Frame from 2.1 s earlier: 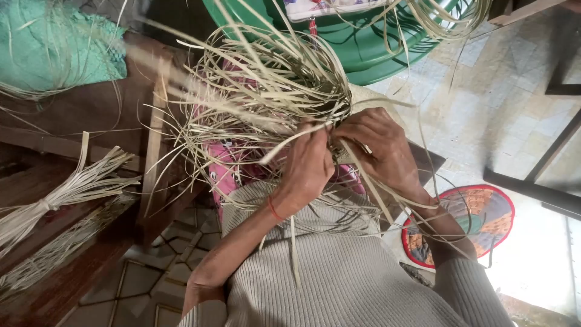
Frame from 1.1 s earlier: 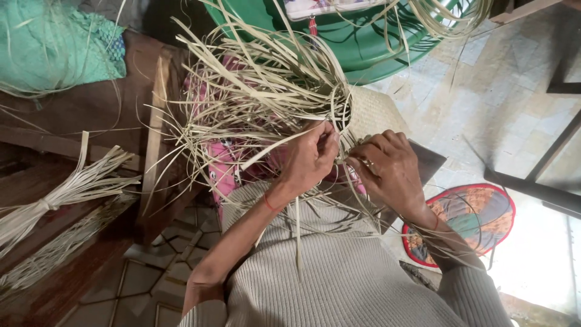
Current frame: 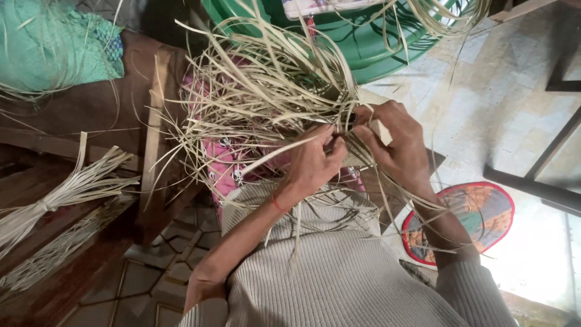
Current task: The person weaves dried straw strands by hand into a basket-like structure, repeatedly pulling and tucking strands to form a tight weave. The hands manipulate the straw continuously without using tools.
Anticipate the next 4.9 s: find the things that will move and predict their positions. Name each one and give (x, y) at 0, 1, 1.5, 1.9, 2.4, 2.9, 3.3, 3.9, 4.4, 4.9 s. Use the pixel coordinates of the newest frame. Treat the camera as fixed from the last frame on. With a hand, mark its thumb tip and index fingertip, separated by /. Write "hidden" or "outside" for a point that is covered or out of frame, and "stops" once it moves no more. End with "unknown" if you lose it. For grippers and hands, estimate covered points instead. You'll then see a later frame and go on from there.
partly woven straw basket with loose strands: (339, 109) (348, 110) (348, 113) (351, 120) (346, 113) (348, 110) (350, 115) (343, 105) (341, 104) (341, 100)
left hand: (339, 147)/(336, 152) (350, 143)/(350, 150) (354, 147)/(346, 154) (361, 151)/(348, 154) (349, 140)/(337, 152) (352, 142)/(346, 136) (351, 136)/(350, 135) (348, 131)/(348, 133) (341, 132)/(349, 126) (345, 122)/(343, 121)
right hand: (354, 130)/(358, 122) (361, 154)/(365, 148) (364, 146)/(362, 152) (383, 149)/(376, 153) (359, 134)/(362, 134) (362, 144)/(361, 135) (553, 197)/(523, 215) (360, 132)/(352, 122) (349, 129)/(348, 121) (356, 142)/(356, 138)

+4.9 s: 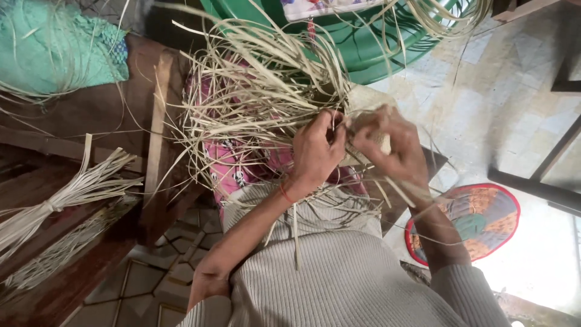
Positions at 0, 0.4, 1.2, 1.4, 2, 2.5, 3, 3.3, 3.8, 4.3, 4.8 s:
partly woven straw basket with loose strands: (340, 103) (344, 106) (337, 111) (336, 111) (341, 115) (346, 117) (348, 118) (349, 119) (349, 121) (348, 118) (354, 121)
left hand: (344, 124)/(342, 123) (348, 134)/(342, 132) (319, 148)/(328, 141) (325, 153)/(330, 142) (340, 144)/(343, 150) (342, 146)/(342, 151) (345, 147)/(344, 151) (347, 151)/(347, 154) (351, 161)/(353, 155) (348, 145)/(354, 150) (355, 146)/(357, 152)
right hand: (355, 144)/(355, 140) (367, 229)/(351, 226) (345, 151)/(337, 137) (337, 142)/(330, 126) (348, 159)/(346, 158) (361, 162)/(365, 161) (362, 160)/(359, 157) (360, 165)/(361, 164) (373, 151)/(369, 157) (360, 154)/(362, 149) (365, 164)/(367, 161)

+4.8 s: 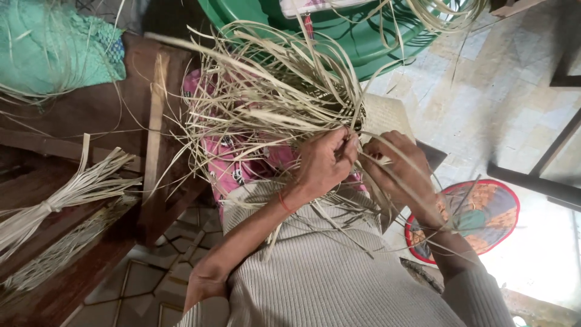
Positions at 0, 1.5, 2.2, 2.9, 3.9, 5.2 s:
partly woven straw basket with loose strands: (351, 116) (341, 108) (341, 106) (348, 101) (338, 107) (339, 109)
left hand: (352, 142)/(354, 148) (341, 127)/(331, 130) (341, 133)/(346, 135) (351, 113)/(343, 120) (327, 137)/(333, 137) (328, 150)/(338, 143)
right hand: (363, 160)/(365, 157) (475, 178)/(451, 178) (350, 136)/(353, 127) (362, 209)/(356, 197) (339, 156)/(343, 147) (344, 141)/(344, 137)

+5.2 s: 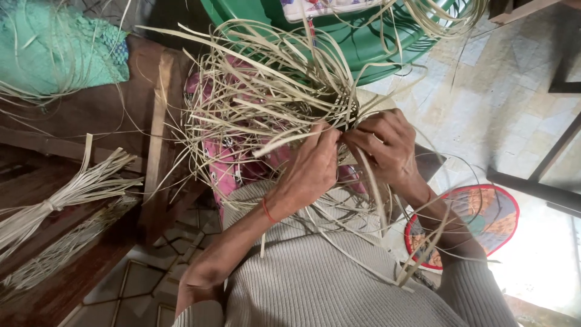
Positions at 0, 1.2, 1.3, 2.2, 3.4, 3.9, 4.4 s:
left hand: (331, 150)/(341, 144) (347, 145)/(346, 138) (346, 144)/(344, 141) (330, 132)/(335, 137) (339, 140)/(338, 135) (338, 138)/(341, 133) (333, 143)/(338, 140)
right hand: (346, 142)/(347, 138) (360, 129)/(361, 138) (365, 126)/(360, 136) (355, 119)/(357, 118) (346, 128)/(343, 122) (344, 123)/(342, 112) (341, 121)/(336, 123)

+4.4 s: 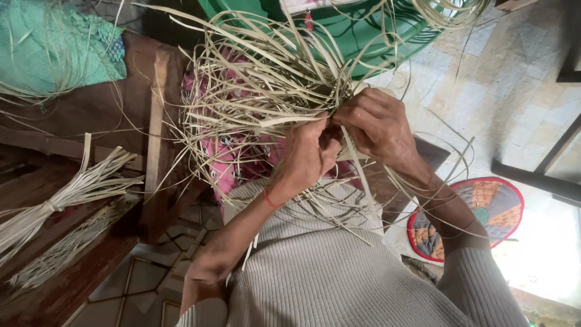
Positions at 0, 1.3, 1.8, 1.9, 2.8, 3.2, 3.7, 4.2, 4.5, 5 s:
left hand: (333, 141)/(338, 137) (335, 147)/(337, 142) (329, 134)/(339, 131) (328, 135)/(337, 134) (331, 126)/(339, 136) (339, 126)/(335, 139) stops
right hand: (341, 117)/(336, 120) (341, 110)/(341, 117) (343, 122)/(345, 126) (346, 128)/(343, 129) (352, 128)/(345, 128) (349, 113)/(346, 106) (348, 90)/(336, 100) (360, 128)/(357, 110) (354, 125)/(352, 120) (356, 127)/(355, 130)

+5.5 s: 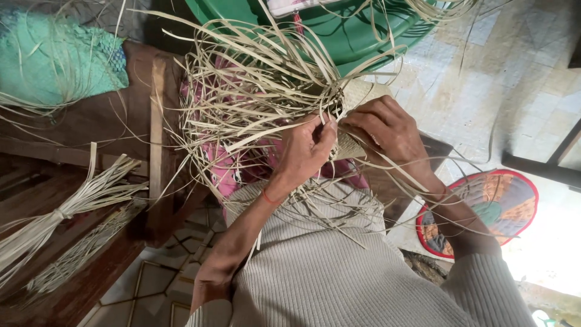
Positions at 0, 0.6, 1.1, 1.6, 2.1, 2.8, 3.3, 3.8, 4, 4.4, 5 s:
left hand: (330, 136)/(331, 145) (331, 133)/(334, 144) (335, 142)/(339, 137) (338, 140)/(339, 138) (335, 136)/(338, 145) (332, 126)/(332, 144) (338, 134)/(340, 143) (333, 126)/(335, 141) (337, 124)/(327, 137) (332, 126)/(331, 135) (329, 133)/(330, 135)
right hand: (346, 125)/(346, 123) (350, 132)/(346, 124) (348, 123)/(350, 125) (348, 122)/(353, 111) (352, 110)/(356, 106) (353, 123)/(350, 107) (347, 122)/(347, 117) (353, 127)/(349, 125) (356, 109)/(352, 107) (352, 116)/(353, 114) (348, 115)/(341, 109)

